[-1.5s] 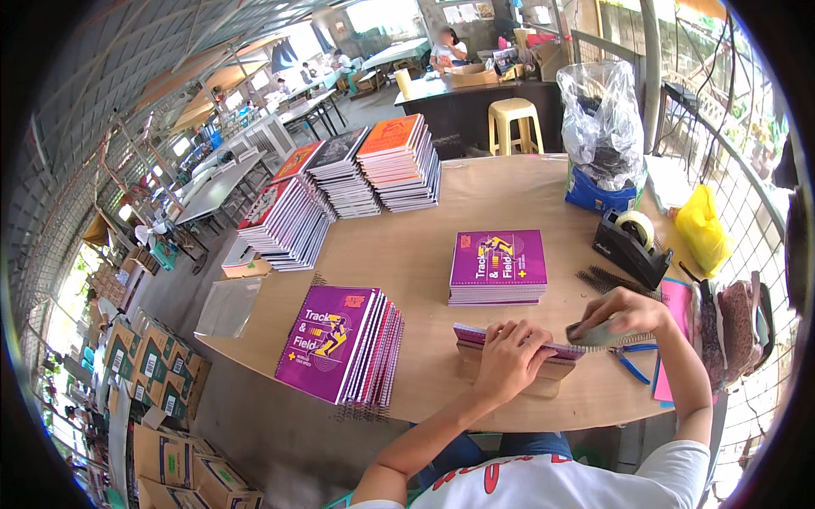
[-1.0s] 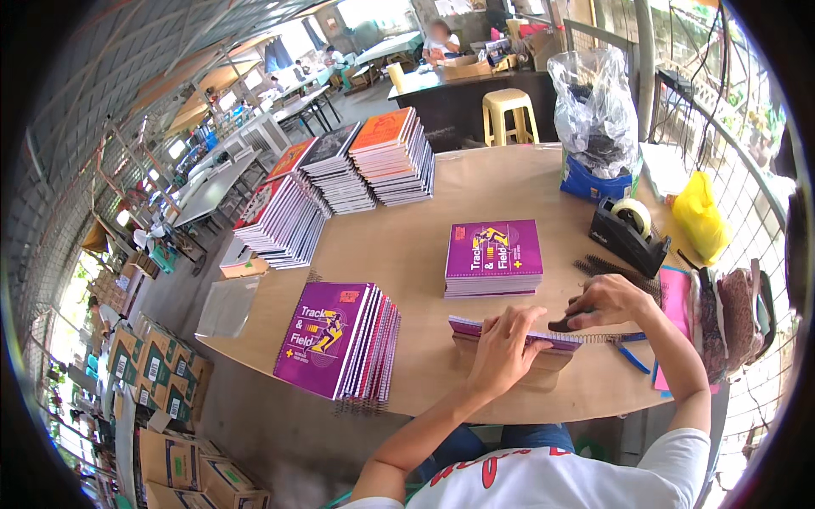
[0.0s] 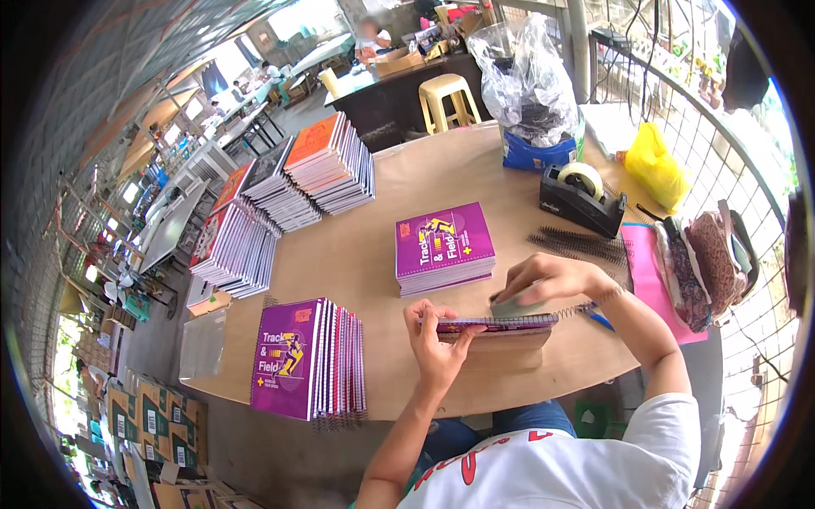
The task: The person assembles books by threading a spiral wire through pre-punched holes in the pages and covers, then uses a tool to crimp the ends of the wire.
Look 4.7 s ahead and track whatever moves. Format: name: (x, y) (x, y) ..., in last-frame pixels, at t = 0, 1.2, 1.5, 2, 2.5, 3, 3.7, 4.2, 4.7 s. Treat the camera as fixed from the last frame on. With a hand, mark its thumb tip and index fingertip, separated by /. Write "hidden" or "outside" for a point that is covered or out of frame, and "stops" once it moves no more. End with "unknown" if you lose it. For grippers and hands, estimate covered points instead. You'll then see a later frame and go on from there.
purple Track & Field notebook: (494, 326) (495, 323) (496, 325) (496, 322) (496, 322) (497, 326) (372, 268) (295, 363) (285, 359)
dark green rubber pad: (517, 305) (472, 298) stops
blue-handled pliers: (596, 316) hidden hidden hidden (597, 265) (429, 290) (583, 297) (582, 297) (592, 299)
spiral wire coil: (537, 317) (516, 314) (511, 315) (506, 314) (507, 312) (511, 314) (402, 235) (324, 362) (315, 362)
left hand: (487, 326)/(450, 316) (459, 327)/(424, 299) (439, 324)/(415, 303) (440, 325)/(410, 298) (443, 316)/(435, 309) (442, 317)/(435, 312) (327, 157)/(329, 170) (316, 297)/(314, 296) (389, 295)/(378, 288)
right hand: (516, 301)/(505, 295) (479, 294)/(477, 291) (464, 302)/(455, 299) (495, 295)/(487, 275) (585, 282)/(587, 253) (454, 306)/(452, 302) (584, 304)/(587, 285) (584, 305)/(586, 285) (595, 284)/(596, 264)

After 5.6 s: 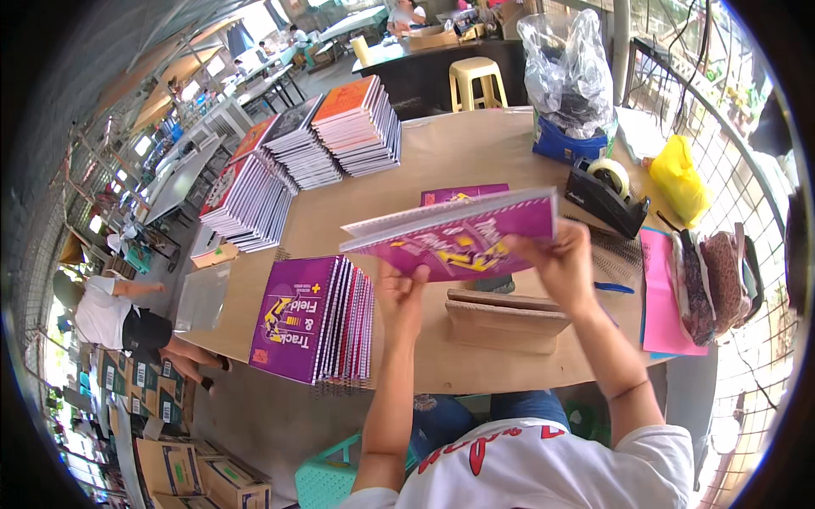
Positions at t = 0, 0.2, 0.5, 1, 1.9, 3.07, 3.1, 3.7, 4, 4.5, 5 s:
purple Track & Field notebook: (456, 241) (423, 269) (420, 268) (481, 285) (496, 296) (489, 301) stops
spiral wire coil: hidden hidden hidden hidden (604, 246) (587, 298) (587, 299) (596, 311) (601, 304) (592, 302) (587, 316)
left hand: (420, 267)/(387, 238) (406, 283)/(385, 258) (403, 284)/(386, 262) (448, 298)/(432, 274) (545, 310)/(533, 269) (537, 312)/(546, 302) (535, 316)/(547, 306) (540, 313)/(545, 304) (538, 307)/(540, 299) (547, 311)/(538, 297) (557, 322)/(551, 307)
right hand: (504, 241)/(501, 222) (464, 275)/(464, 258) (456, 277)/(460, 262) (522, 293)/(524, 282) (590, 239)/(589, 227) (567, 304)/(563, 297) (567, 307)/(563, 300) (565, 318)/(567, 305) (558, 311)/(559, 296) (535, 306)/(514, 257) (501, 292)/(483, 279)

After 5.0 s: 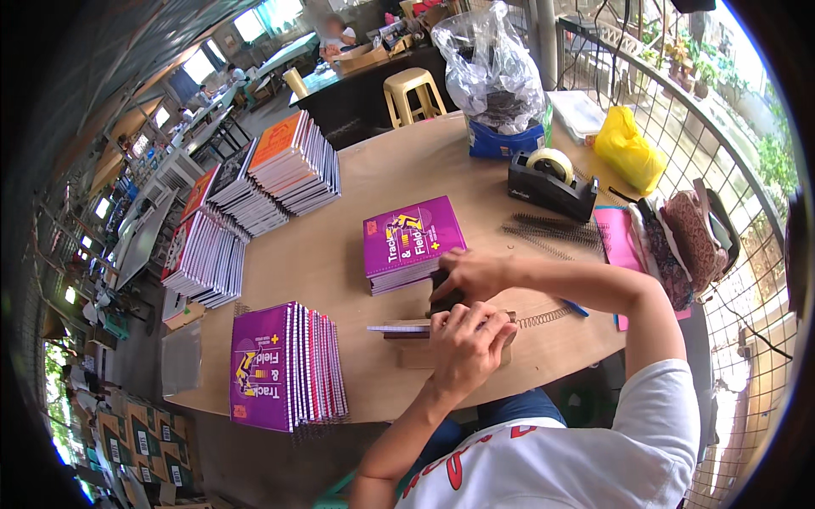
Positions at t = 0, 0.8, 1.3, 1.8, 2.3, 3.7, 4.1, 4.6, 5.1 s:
purple Track & Field notebook: (439, 328) (444, 324) (460, 325) (479, 322) (483, 318) stops
dark green rubber pad: (444, 289) (502, 291) (496, 299) (478, 297) (477, 291) (481, 294) (454, 293) (436, 298) (464, 287)
blue-handled pliers: (573, 307) (573, 307) (573, 307) (573, 307) (573, 307) hidden hidden hidden (563, 283)
spiral wire coil: (545, 317) (537, 314) (531, 311) (522, 313) (518, 307) (511, 309) (500, 309) (491, 312) (488, 310)
left hand: (514, 330)/(505, 316) (479, 327)/(449, 304) (448, 328)/(410, 323) (467, 323)/(424, 310) (460, 321)/(433, 318) (423, 323)/(412, 315) (419, 323)/(410, 315) (418, 323)/(382, 301) (427, 318)/(416, 308)
right hand: (457, 307)/(436, 298) (503, 304)/(486, 298) (496, 305)/(477, 299) (489, 301)/(475, 287) (494, 300)/(478, 298) (472, 296)/(466, 294) (457, 300)/(454, 295) (433, 296)/(432, 291) (566, 293)/(572, 264)

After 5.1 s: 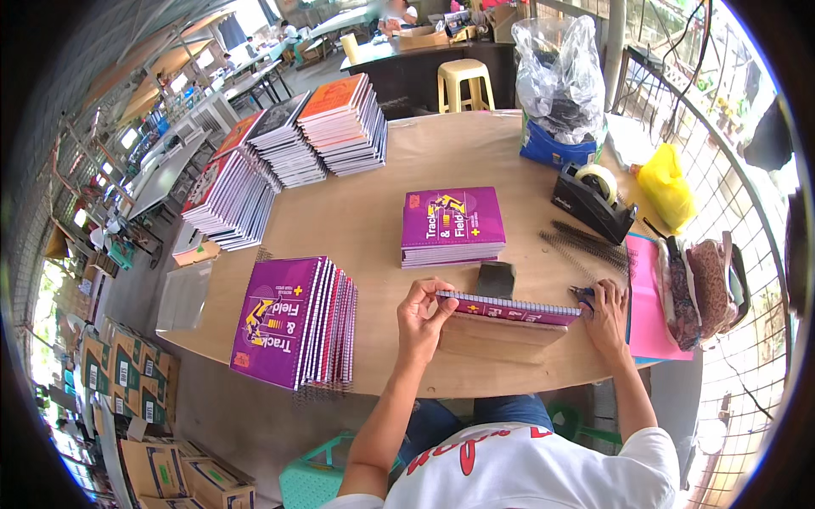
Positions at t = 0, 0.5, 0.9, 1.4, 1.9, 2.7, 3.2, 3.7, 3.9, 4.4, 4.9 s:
purple Track & Field notebook: (508, 310) (507, 306) (508, 307) (514, 304) (397, 253) (270, 317) stops
purple Track & Field notebook: (452, 218) (452, 218) (452, 218) (452, 218) (452, 218) (452, 218) (477, 213) (406, 276) (397, 280) (476, 299) (475, 302)
blue-handled pliers: (585, 296) (550, 241) (455, 251) (489, 268) (582, 293) (592, 300) stops
spiral wire coil: (516, 304) (518, 301) (519, 301) (521, 296) (440, 310) (302, 323) stops
slotted wooden book holder: (500, 338) (500, 338) (500, 338) (500, 338) (500, 338) (487, 324) (483, 332) stops
left hand: (456, 300)/(446, 288) (458, 294)/(444, 272) (459, 293)/(439, 267) (466, 293)/(424, 263) (309, 289)/(296, 252) (390, 232)/(376, 229) (449, 202)/(446, 179) (382, 292)/(362, 270) (375, 296)/(356, 274) (436, 322)/(416, 290) (433, 289)/(422, 274)
right hand: (584, 307)/(595, 280) (551, 259)/(549, 229) (476, 273)/(472, 259) (498, 274)/(501, 264) (589, 307)/(591, 287) (526, 326)/(527, 293) (508, 201)/(489, 172) (449, 276)/(453, 263) (438, 283)/(445, 270) (520, 308)/(530, 287) (546, 292)/(518, 288)

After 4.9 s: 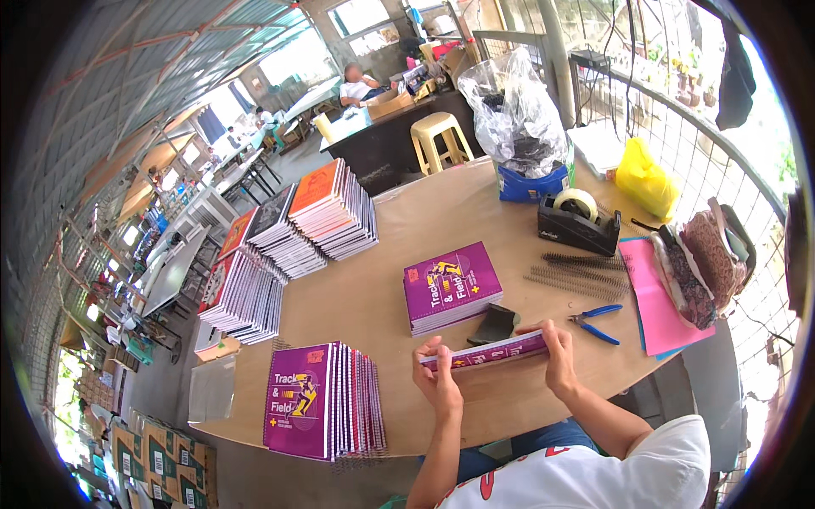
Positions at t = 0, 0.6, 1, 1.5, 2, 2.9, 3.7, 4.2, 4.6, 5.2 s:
dark green rubber pad: (494, 324) (494, 324) (494, 324) (494, 324) (494, 324) (494, 324) (494, 324) (494, 324) (501, 326) (550, 323)
spiral wire coil: hidden (569, 277) (571, 271) (575, 316) (594, 306) (577, 325) (563, 340) (579, 337) (581, 337) (577, 346)
left hand: (441, 353)/(429, 340) (530, 350)/(521, 325) (547, 337)/(533, 331) (533, 344)/(530, 332) (527, 371)/(540, 363) (532, 348)/(531, 341) (535, 358)/(536, 343) (554, 344)/(539, 326) (562, 346)/(550, 340) (562, 351)/(548, 339)
right hand: (547, 327)/(522, 330) (567, 290)/(569, 283) (567, 270)/(565, 261) (565, 321)/(551, 312) (558, 359)/(550, 352) (552, 349)/(547, 339) (549, 361)/(541, 345) (503, 307)/(509, 295) (519, 327)/(502, 320) (571, 323)/(548, 308)

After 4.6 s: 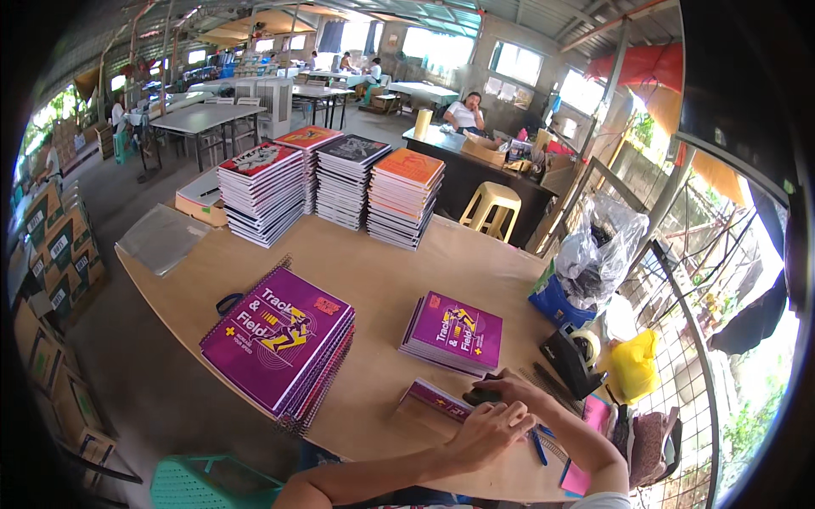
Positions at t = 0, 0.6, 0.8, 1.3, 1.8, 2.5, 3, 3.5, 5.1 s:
purple Track & Field notebook: (456, 407) (458, 408) (457, 406) (468, 409) (470, 412) (480, 417) (477, 422) (483, 424) (489, 424)
dark green rubber pad: (484, 393) (541, 414) (538, 419) (542, 412) (527, 415) (525, 405) (533, 412) (526, 414) (506, 405)
spiral wire coil: (545, 439) (529, 445) (535, 433) (531, 432) (518, 435) (519, 433) (528, 442) (526, 439) (521, 428)
left hand: (526, 437)/(521, 427) (523, 441)/(519, 426) (518, 439)/(517, 423) (497, 426)/(498, 416) (484, 416)/(474, 402) (472, 414)/(446, 393) (472, 424)/(460, 406) (471, 421)/(463, 405) (466, 413)/(449, 396)
right hand: (484, 404)/(473, 389) (540, 425)/(525, 404) (540, 424)/(522, 407) (533, 424)/(514, 412) (515, 417)/(502, 408) (508, 409)/(503, 401) (519, 418)/(507, 410) (516, 420)/(503, 415) (498, 403)/(487, 399)

